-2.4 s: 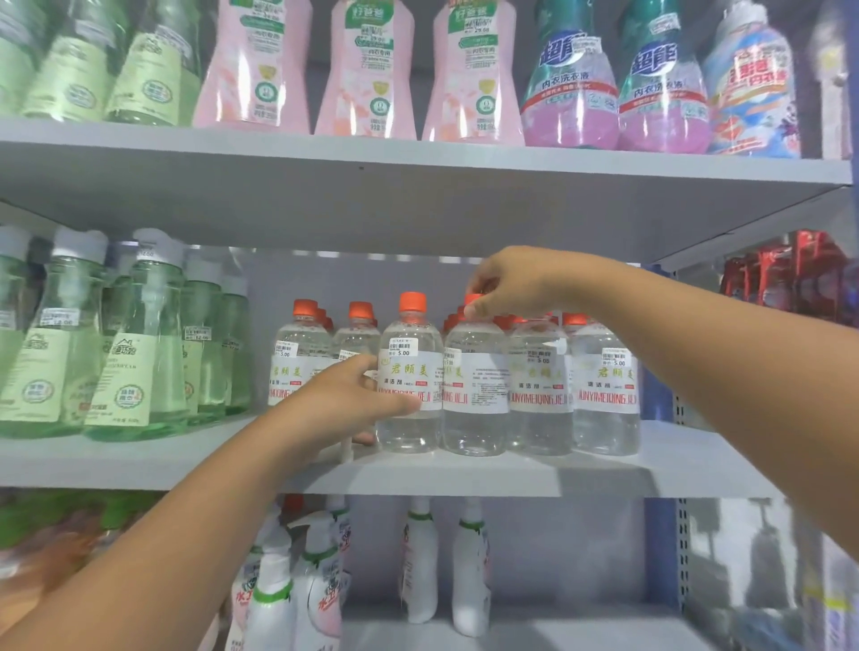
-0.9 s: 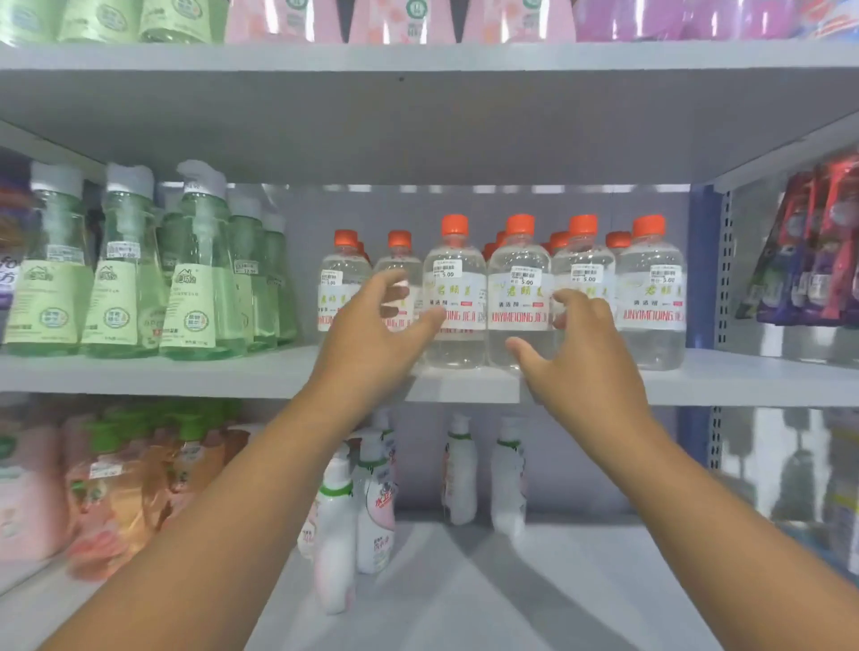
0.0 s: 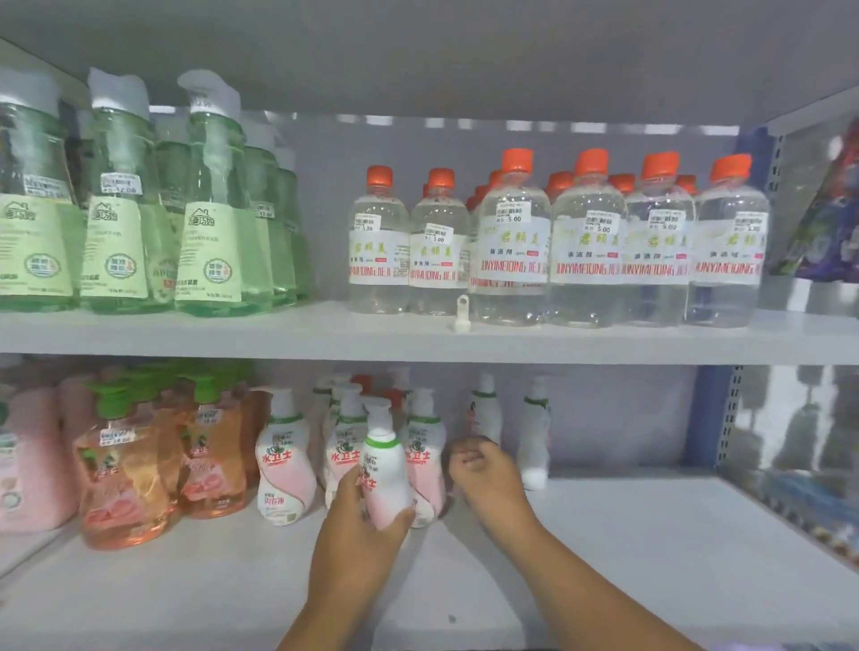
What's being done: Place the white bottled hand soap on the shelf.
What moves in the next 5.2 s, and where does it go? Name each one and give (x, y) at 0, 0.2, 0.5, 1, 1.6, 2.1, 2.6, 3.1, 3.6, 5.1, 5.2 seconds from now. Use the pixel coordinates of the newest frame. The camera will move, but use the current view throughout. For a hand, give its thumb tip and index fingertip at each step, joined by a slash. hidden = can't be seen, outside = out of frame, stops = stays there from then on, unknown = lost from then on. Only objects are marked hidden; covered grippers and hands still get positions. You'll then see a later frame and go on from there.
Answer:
white pump soap bottle: (385, 477) (435, 473) (420, 481) (525, 449) (515, 451) stops
white pump soap bottle: (424, 460) (457, 445) (469, 455) (637, 449) (629, 451) stops
white pump soap bottle: (285, 463) (285, 463) (285, 463) (285, 463) (288, 456) (225, 467) (234, 457) stops
white pump soap bottle: (345, 450) (345, 450) (345, 450) (345, 450) (354, 457) (425, 450) (463, 445) (472, 452) stops
white pump soap bottle: hidden hidden hidden hidden hidden (334, 438) (341, 435) (313, 419) (299, 441) stops
clear bottle with orange cap: hidden (391, 439) (391, 439) (391, 439) (391, 439) (391, 439) (391, 439) (390, 446) (404, 446) (439, 580) (462, 506)
clear bottle with orange cap: hidden hidden hidden hidden hidden hidden (334, 404) (334, 404) (355, 434) outside hidden
left hand: (415, 509)/(378, 466) (458, 514)/(424, 465) (441, 519)/(407, 479) (543, 479)/(513, 448) (303, 461)/(271, 449) (256, 479)/(224, 444) (360, 431)/(336, 407) (322, 431)/(293, 393) (385, 375)/(381, 385) (336, 577)/(286, 442) (316, 500)/(234, 316)
right hand: (448, 465)/(451, 451) (447, 463)/(458, 437) (447, 475)/(451, 452) (616, 459)/(628, 455) (339, 457)/(374, 436) (394, 444)/(438, 415) (443, 450)/(483, 420) (376, 447)/(407, 416) (382, 454)/(417, 426) (413, 570)/(411, 503) (451, 476)/(436, 402)

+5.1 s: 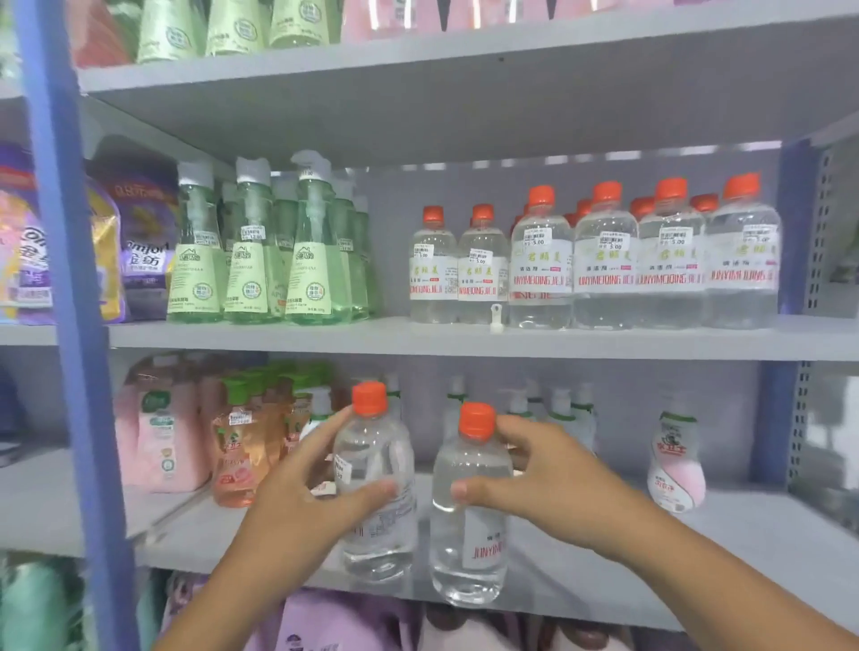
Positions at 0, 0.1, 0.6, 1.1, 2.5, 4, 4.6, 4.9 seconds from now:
white pump soap bottle: (319, 423) (319, 423) (319, 423) (319, 423) (319, 423) (319, 423) (326, 444) (354, 444)
white pump soap bottle: (519, 413) (519, 413) (519, 413) (519, 413) (519, 413) (519, 413) (516, 438) (500, 456)
clear bottle with orange cap: (471, 507) (477, 431) (465, 232) (478, 266) stops
clear bottle with orange cap: (374, 483) (357, 391) (390, 242) (403, 255) (424, 260) stops
left hand: (398, 493)/(366, 401) (386, 418)/(339, 312) (422, 237)/(385, 181) (441, 266)/(396, 195) (432, 289)/(417, 267) (361, 373)/(338, 342) (339, 470)/(318, 446) (361, 470)/(344, 463)
right hand: (452, 495)/(452, 453) (469, 410)/(462, 366) (430, 200)/(449, 188) (441, 241)/(468, 189) (533, 200)/(534, 204) (553, 419)/(547, 391) (486, 464)/(535, 461) (480, 476)/(511, 470)

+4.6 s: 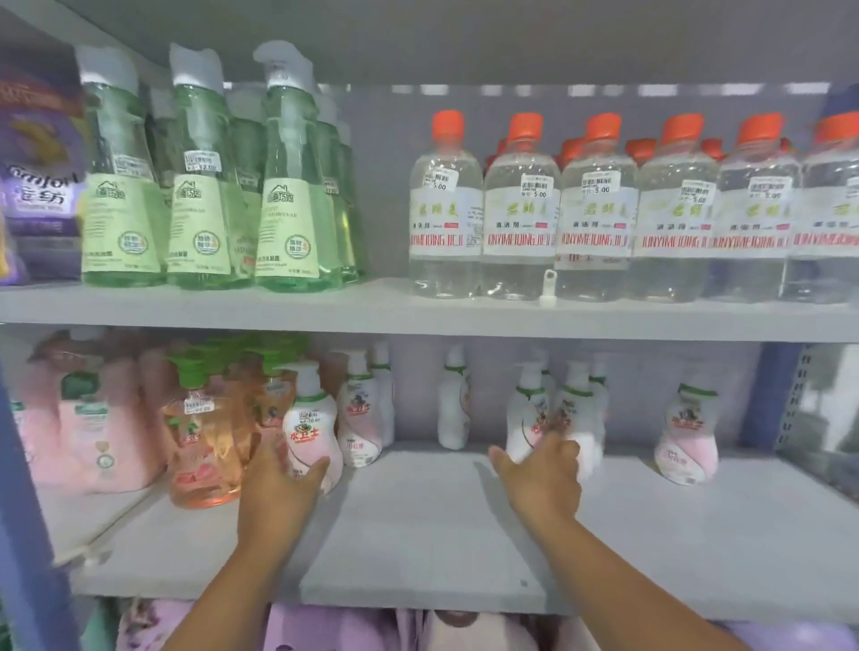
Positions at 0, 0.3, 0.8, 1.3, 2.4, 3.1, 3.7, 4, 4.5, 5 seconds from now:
white pump soap bottle: (578, 419) (578, 419) (578, 419) (578, 419) (578, 419) (577, 424) (705, 459) (729, 443) (753, 432) (755, 431)
white pump soap bottle: (687, 430) (687, 430) (687, 430) (687, 430) (687, 430) (678, 422) (776, 463) (811, 467) (796, 461) (787, 456)
white pump soap bottle: (311, 432) (345, 431) (592, 461) (813, 454) (817, 430) (827, 404) stops
white pump soap bottle: (528, 416) (515, 439) (737, 468) outside (847, 457) (856, 457) stops
left hand: (328, 461)/(300, 433) (353, 459)/(332, 450) (591, 498)/(584, 461) (813, 477)/(799, 449) (825, 455)/(800, 444) (589, 442)/(561, 414) (683, 490)/(675, 453) (717, 471)/(707, 442) (723, 447)/(732, 435) (728, 443)/(731, 430)
right hand: (495, 446)/(546, 439) (493, 461)/(526, 453) (717, 486)/(722, 463) (849, 475)/outside (820, 484)/outside (650, 427)/(679, 417) (750, 485)/(781, 454) (787, 486)/(818, 446) (774, 485)/(819, 466) (765, 475)/(810, 462)

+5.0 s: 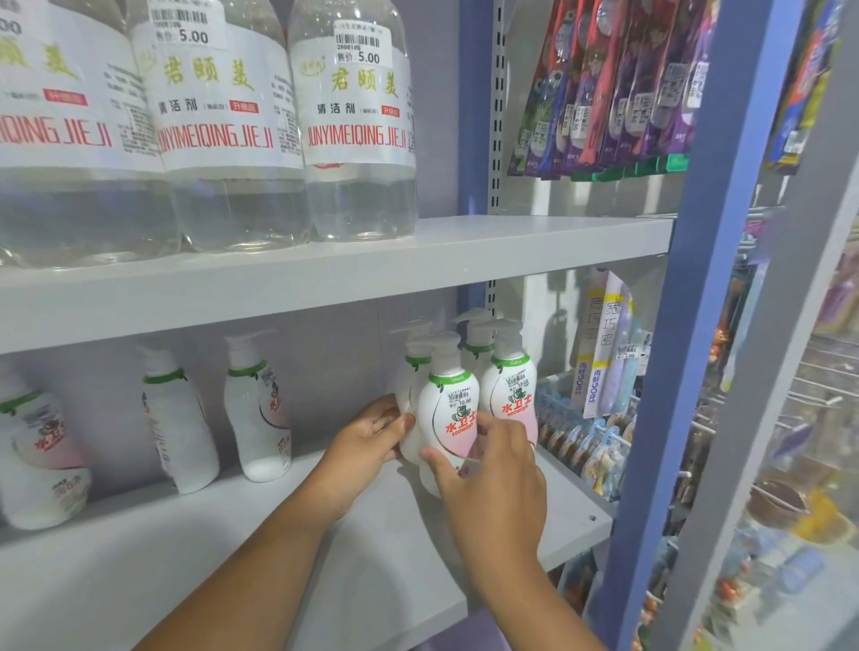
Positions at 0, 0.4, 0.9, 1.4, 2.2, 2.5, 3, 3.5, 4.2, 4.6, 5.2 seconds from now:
white pump soap bottle: (415, 400) (415, 401) (393, 383) stops
white pump soap bottle: outside outside outside outside outside outside outside outside outside (39, 519) (232, 474)
white pump soap bottle: outside outside outside outside outside outside outside outside outside (31, 467) (57, 473)
white pump soap bottle: (38, 454) (38, 454) (38, 454) (38, 454) (38, 454) (38, 454) (38, 454) (40, 450) (118, 457) (238, 474) (330, 468)
white pump soap bottle: (180, 424) (180, 424) (180, 424) (182, 420) (344, 419) (348, 418) (349, 398) stops
white pump soap bottle: (256, 412) (256, 412) (256, 412) (273, 430) (384, 443) (386, 436) stops
left hand: (408, 413)/(415, 394) (409, 415)/(416, 398) (139, 438)/(131, 434) (206, 448)/(175, 417) (346, 455)/(349, 431) (359, 443)/(362, 422) (282, 477)/(277, 450) outside outside (46, 571)/(48, 520) (239, 507)/(221, 477)
right hand: (426, 449)/(470, 419) (426, 444)/(471, 417) (251, 436)/(294, 397) (247, 457)/(280, 427) (353, 484)/(407, 432) (358, 476)/(411, 433) (307, 511)/(337, 466) outside/(80, 446) (56, 495)/(107, 473) (163, 517)/(245, 464) (282, 524)/(350, 466)

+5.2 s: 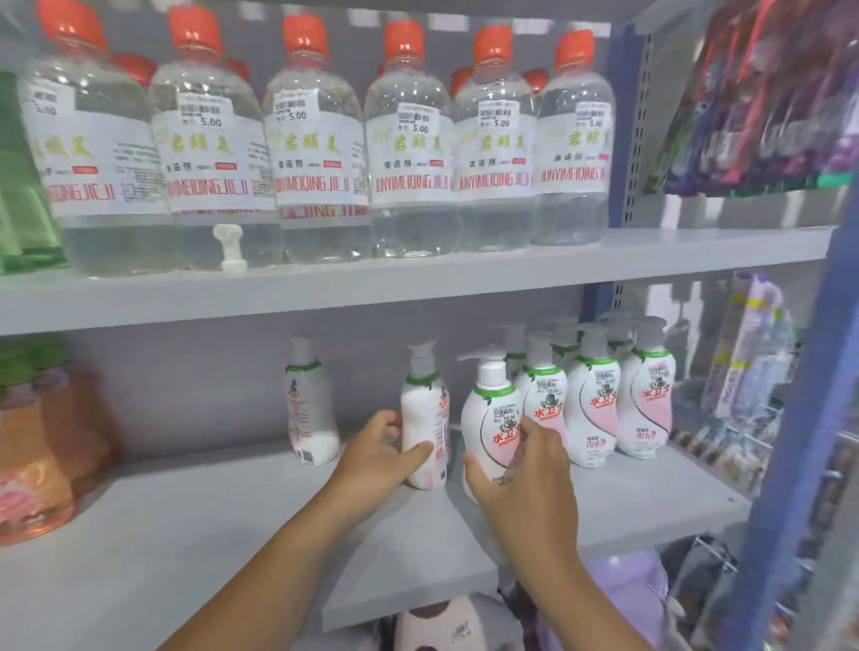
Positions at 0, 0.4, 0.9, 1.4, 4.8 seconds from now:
white pump soap bottle: (424, 420) (435, 415) (443, 405) (454, 396) (452, 374)
white pump soap bottle: (310, 405) (310, 405) (310, 405) (310, 405) (410, 438)
left hand: (432, 443)/(415, 422) (444, 443)/(439, 409) (442, 434)/(439, 407) (456, 422)/(456, 403) (419, 473)/(402, 422)

